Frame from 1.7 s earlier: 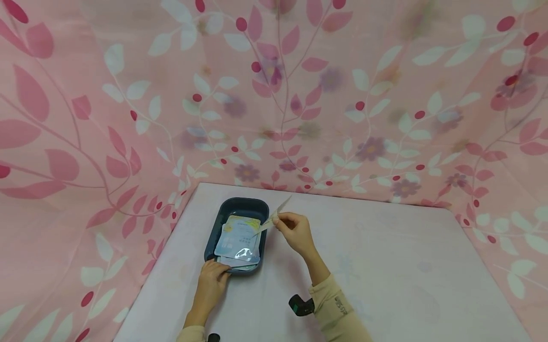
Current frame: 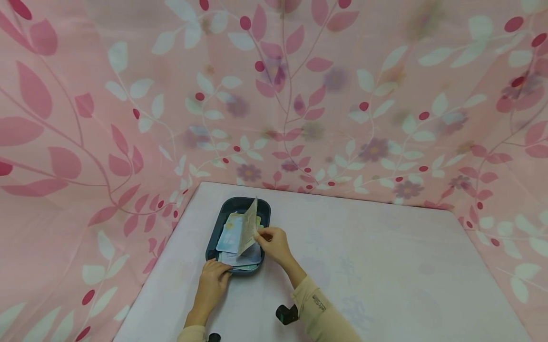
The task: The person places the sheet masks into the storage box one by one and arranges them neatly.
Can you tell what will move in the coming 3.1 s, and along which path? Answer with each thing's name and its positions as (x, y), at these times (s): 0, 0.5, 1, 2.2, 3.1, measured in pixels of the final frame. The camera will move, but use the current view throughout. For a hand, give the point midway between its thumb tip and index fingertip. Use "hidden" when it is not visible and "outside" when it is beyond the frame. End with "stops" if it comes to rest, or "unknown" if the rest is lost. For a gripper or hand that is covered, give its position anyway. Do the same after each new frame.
right hand: (253, 237) (259, 241) (256, 246) (255, 251) (277, 255)

